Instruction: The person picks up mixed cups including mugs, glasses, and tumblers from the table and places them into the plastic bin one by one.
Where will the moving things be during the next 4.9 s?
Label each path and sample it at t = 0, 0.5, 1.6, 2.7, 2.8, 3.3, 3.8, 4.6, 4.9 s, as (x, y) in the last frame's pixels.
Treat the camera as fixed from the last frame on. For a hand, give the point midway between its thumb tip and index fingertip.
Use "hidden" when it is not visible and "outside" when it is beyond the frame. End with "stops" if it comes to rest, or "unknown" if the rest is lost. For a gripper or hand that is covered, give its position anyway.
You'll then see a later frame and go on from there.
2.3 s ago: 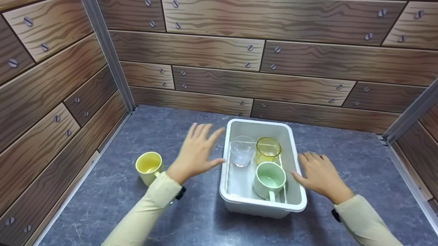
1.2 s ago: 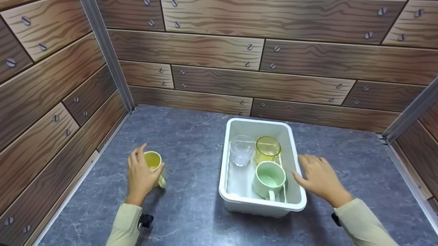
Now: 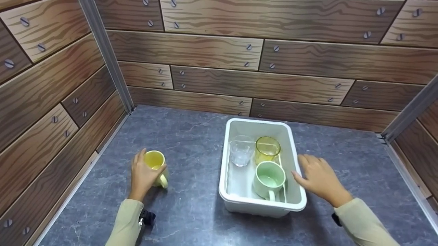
yellow mug: (156, 168) (163, 166) (166, 163) stops
left hand: (164, 159) (170, 158) (173, 160) (174, 173) (175, 174) stops

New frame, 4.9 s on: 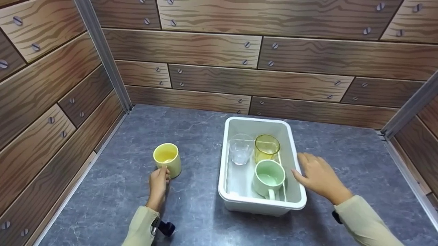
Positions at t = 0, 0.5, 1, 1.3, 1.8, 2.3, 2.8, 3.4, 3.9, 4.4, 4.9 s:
yellow mug: (168, 161) (173, 160) (176, 155) (175, 155) (174, 154) (179, 150) (184, 139) (202, 130) (216, 124) (228, 116) (235, 105)
left hand: (177, 172) (182, 173) (186, 168) (184, 165) (182, 164) (185, 163) (189, 155) (203, 147) (215, 140) (226, 131) (232, 117)

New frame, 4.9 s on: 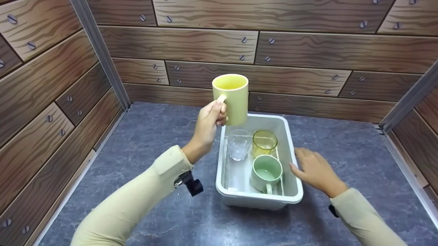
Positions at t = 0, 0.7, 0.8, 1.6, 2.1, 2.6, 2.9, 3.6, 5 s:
yellow mug: (231, 100) (241, 126) (243, 130) (245, 144) (242, 145) (241, 150) (242, 152) (241, 158) (239, 154)
left hand: (228, 112) (240, 133) (241, 136) (242, 148) (249, 148) (250, 152) (250, 153) (250, 156) (242, 153)

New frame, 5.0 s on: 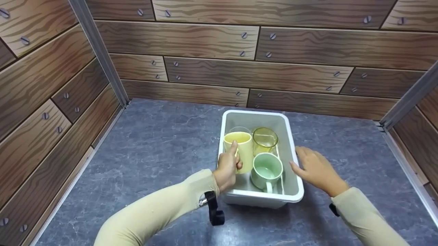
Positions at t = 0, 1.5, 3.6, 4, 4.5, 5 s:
yellow mug: (239, 152) (241, 162) (242, 162) (241, 163) (241, 166) (244, 171)
left hand: (242, 151) (253, 166) (249, 168) (251, 166) stops

